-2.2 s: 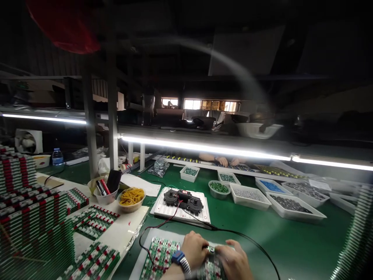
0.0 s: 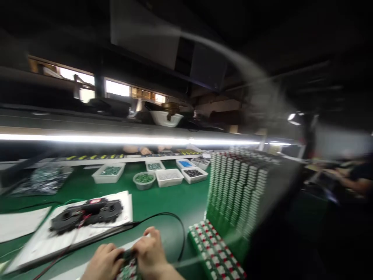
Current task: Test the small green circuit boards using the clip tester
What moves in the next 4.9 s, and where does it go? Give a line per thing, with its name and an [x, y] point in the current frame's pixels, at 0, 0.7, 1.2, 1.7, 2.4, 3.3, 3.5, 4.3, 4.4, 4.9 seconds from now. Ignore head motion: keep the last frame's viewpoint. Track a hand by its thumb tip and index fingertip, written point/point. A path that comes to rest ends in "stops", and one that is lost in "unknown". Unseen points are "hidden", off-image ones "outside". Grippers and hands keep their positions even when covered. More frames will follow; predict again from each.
small green clip tester with wires: [128, 254] [117, 256] [118, 257] [118, 257] [117, 263] [117, 267] [117, 267] [118, 269] [117, 273] [117, 278]
left hand: [123, 257]/[127, 256] [111, 263]/[117, 254] [112, 263]/[118, 256] [112, 264]/[116, 259] [110, 271]/[117, 259] [111, 276]/[115, 272] [111, 276]/[118, 266] [112, 277]/[117, 270] outside/[115, 274] outside/[115, 279]
right hand: [141, 249]/[135, 252] [131, 251]/[121, 258] [131, 253]/[123, 261] [132, 252]/[123, 258] [131, 256]/[121, 264] [133, 260]/[121, 273] [135, 258]/[120, 272] [131, 260]/[121, 272] [133, 263]/[123, 275] [134, 269]/outside

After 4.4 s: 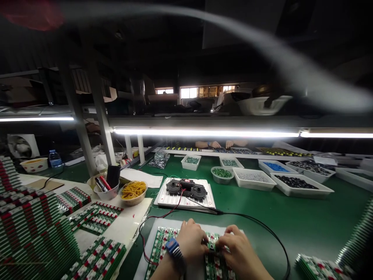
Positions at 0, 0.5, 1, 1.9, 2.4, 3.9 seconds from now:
small green clip tester with wires: [212, 246] [212, 250] [211, 250] [214, 258] [213, 260] [214, 267]
left hand: [209, 251]/[210, 245] [209, 254]/[210, 250] [209, 254]/[211, 250] [209, 263]/[211, 258] [211, 265]/[212, 260] [211, 272]/[212, 264]
right hand: [225, 247]/[217, 251] [226, 253]/[220, 261] [226, 254]/[218, 261] [227, 263]/[219, 265] [227, 261]/[222, 267] [230, 267]/[222, 271]

